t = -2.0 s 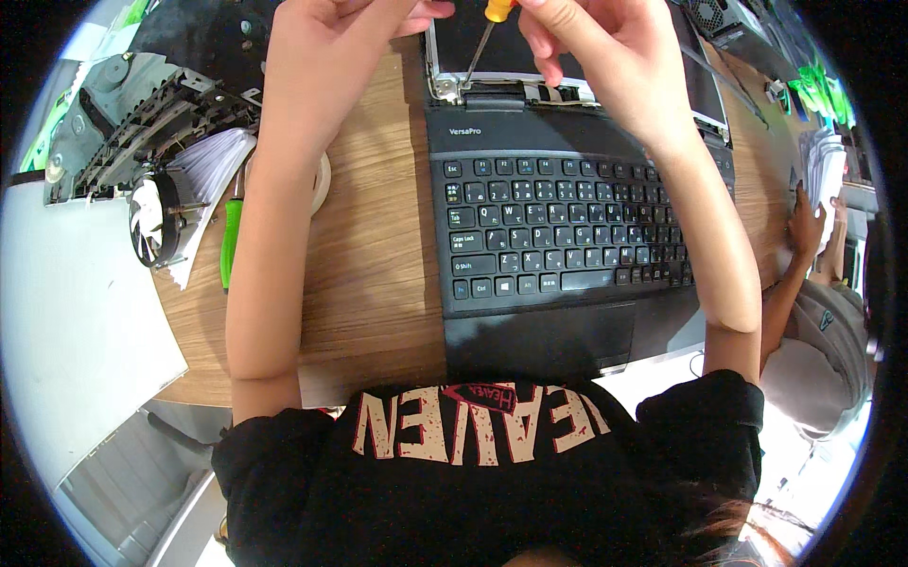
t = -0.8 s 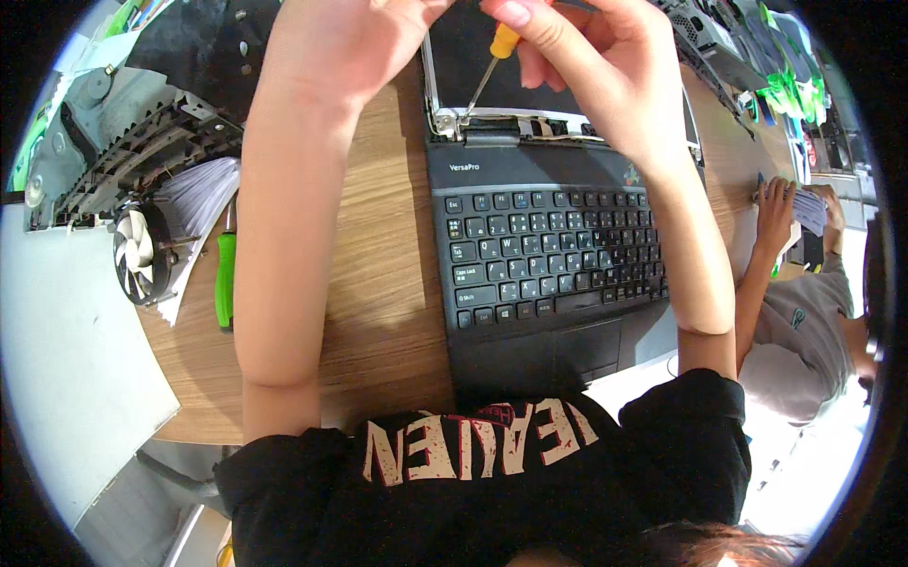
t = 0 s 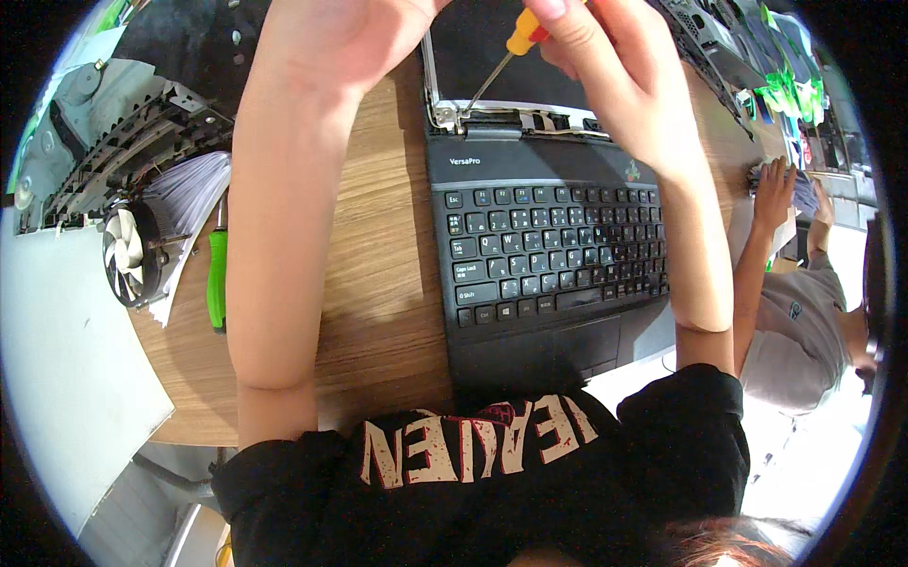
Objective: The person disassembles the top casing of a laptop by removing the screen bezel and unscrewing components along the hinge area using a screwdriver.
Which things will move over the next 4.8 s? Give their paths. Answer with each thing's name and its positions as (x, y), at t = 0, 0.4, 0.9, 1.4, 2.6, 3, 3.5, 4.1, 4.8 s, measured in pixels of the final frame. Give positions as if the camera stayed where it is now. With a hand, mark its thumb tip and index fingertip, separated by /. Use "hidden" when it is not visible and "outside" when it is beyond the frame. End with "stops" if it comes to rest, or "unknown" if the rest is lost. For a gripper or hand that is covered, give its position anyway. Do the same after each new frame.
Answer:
yellow and red screwdriver: (518, 44) (503, 52) (508, 41) (510, 46) (512, 55) (494, 54) (528, 56) (542, 58) (567, 38)
black laptop screen bezel: (721, 88) hidden hidden hidden (711, 111) (705, 109) (732, 127) (761, 162) hidden
right hand: outside (545, 1)/outside outside (529, 15)/outside (515, 10)/outside (520, 7)/outside outside (578, 4)/outside outside

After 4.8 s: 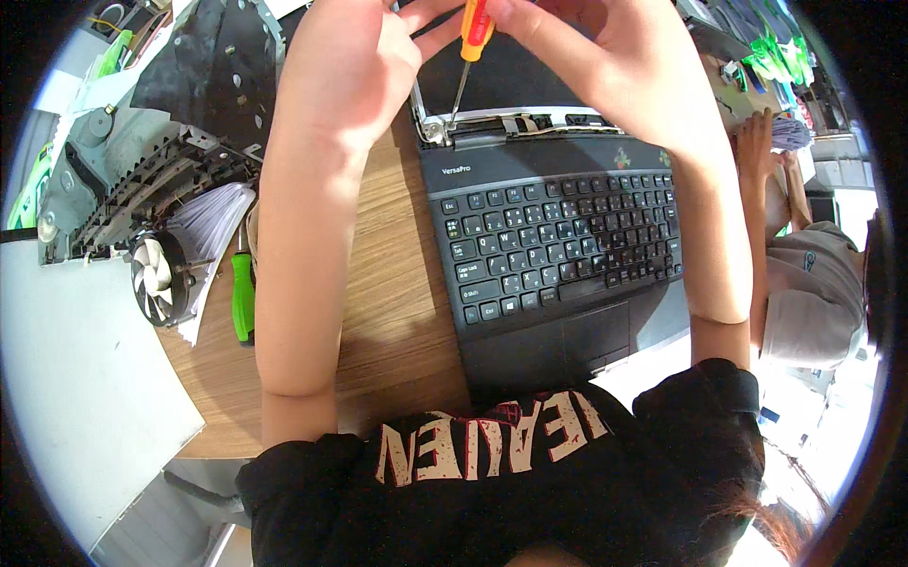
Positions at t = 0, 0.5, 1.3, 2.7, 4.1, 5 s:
yellow and red screwdriver: (471, 51) (510, 67) (545, 92) (489, 89) (501, 69) (492, 85)
black laptop screen bezel: hidden hidden (476, 93) (714, 121) hidden hidden
left hand: outside outside (439, 141)/(425, 113) outside (461, 71)/(446, 14) (426, 62)/outside
right hand: outside (532, 44)/(491, 5) (549, 95)/(522, 49) (410, 75)/(528, 51) (476, 33)/(487, 3) (434, 42)/(493, 14)

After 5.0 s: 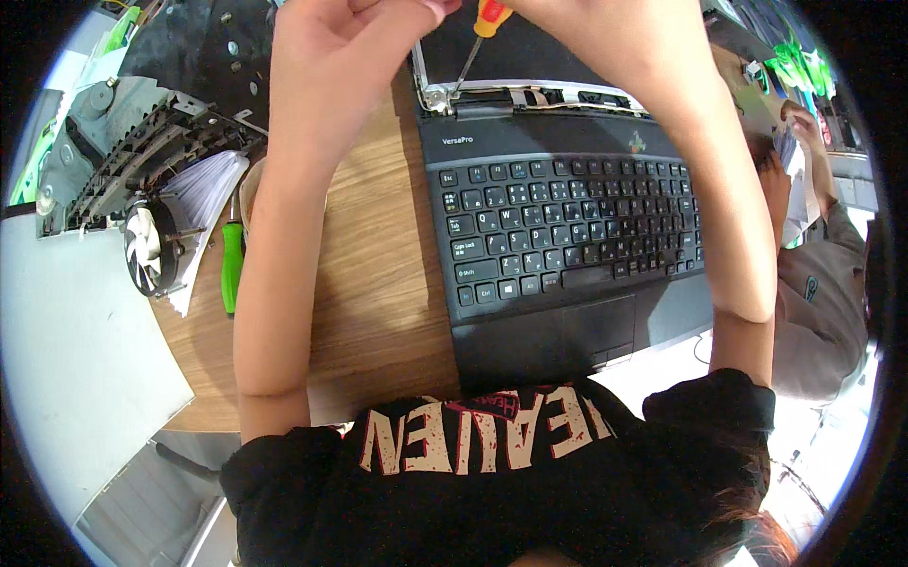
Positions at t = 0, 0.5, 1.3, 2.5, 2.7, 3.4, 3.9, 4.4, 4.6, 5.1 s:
yellow and red screwdriver: (485, 28) (449, 52) (480, 19) (596, 42) (718, 146) (673, 75) (460, 118) (448, 121) (459, 130) (516, 125)
black laptop screen bezel: hidden hidden (720, 79) (519, 22) (570, 93) stops
left hand: (416, 11)/outside (452, 5)/outside outside (413, 30)/(429, 25) (426, 125)/(425, 90) (402, 142)/(413, 103) (270, 191)/(282, 164) (228, 245)/(224, 232) (244, 242)/(237, 241) (244, 220)/(238, 217)
right hand: outside outside outside (667, 19)/(645, 9) (803, 106)/(755, 98) (694, 14)/(653, 23) (418, 132)/(417, 85) (412, 113)/(407, 103) (424, 121)/(422, 113) (481, 117)/(474, 107)

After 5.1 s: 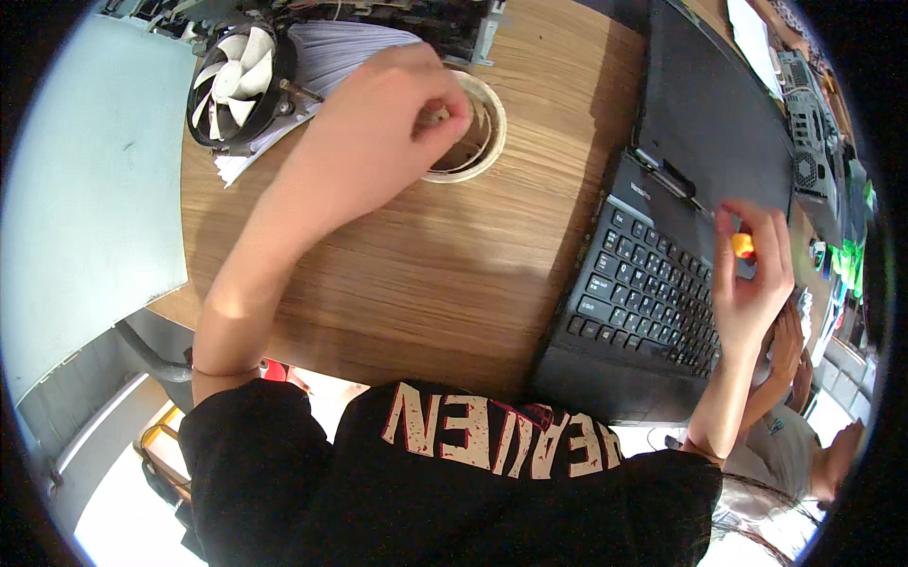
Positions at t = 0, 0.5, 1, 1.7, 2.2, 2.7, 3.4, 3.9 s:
yellow and red screwdriver: (743, 245) (800, 345) (790, 400) (784, 420) (787, 404) (788, 394) (788, 303) (754, 193)
black laptop screen bezel: (709, 191) (709, 191) (709, 191) (709, 191) (709, 191) (709, 191) (811, 219) (795, 137)
small dark screw: hidden (680, 281) (732, 337) (732, 332) (753, 334) (748, 318) (731, 230) (666, 154)
left hand: (452, 119)/(445, 110) (666, 283)/(673, 273) (730, 331)/(731, 322) (730, 318)/(730, 319) (736, 299)/(734, 302) (722, 258)/(715, 249) (796, 100)/(779, 76) (784, 62)/(759, 42)
right hand: (722, 216)/(728, 211) (838, 413)/(814, 334) (821, 441)/(805, 398) (798, 461)/(794, 416) (791, 434)/(804, 406) (793, 429)/(803, 400) (797, 311)/(810, 307) (767, 187)/(771, 183)

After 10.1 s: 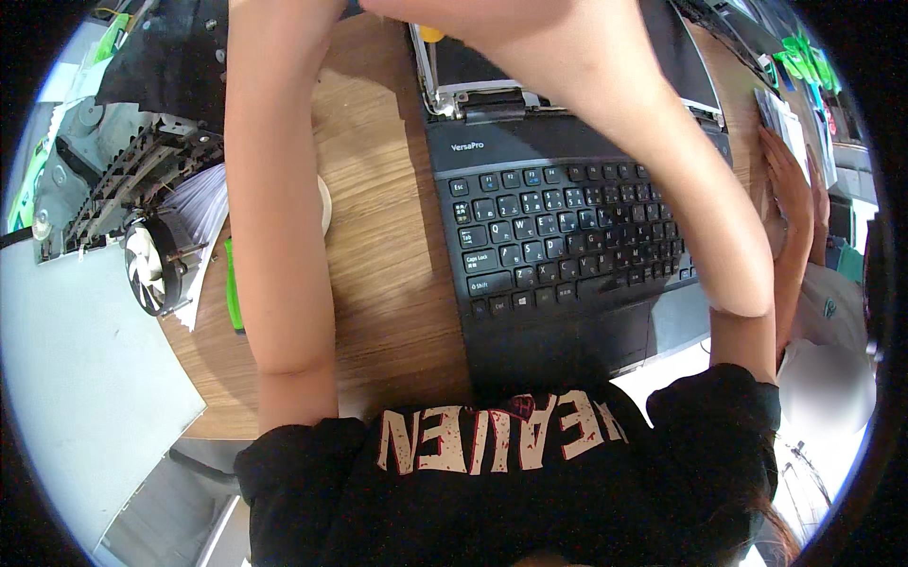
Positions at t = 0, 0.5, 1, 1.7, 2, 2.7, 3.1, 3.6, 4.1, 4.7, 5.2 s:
yellow and red screwdriver: (431, 38) (429, 17) (390, 38) (389, 31) (432, 20) (392, 26) (423, 48) (392, 18) outside (438, 65) (430, 100)
black laptop screen bezel: (731, 35) (753, 39) hidden hidden hidden hidden hidden hidden hidden hidden hidden
right hand: outside outside (466, 31)/(431, 23) (724, 128)/(723, 127) (768, 171)/(770, 172) (770, 165)/(765, 146) (764, 160)/(757, 139) (765, 183)/(763, 165) (746, 198)/(747, 180) (531, 93)/(559, 71) outside

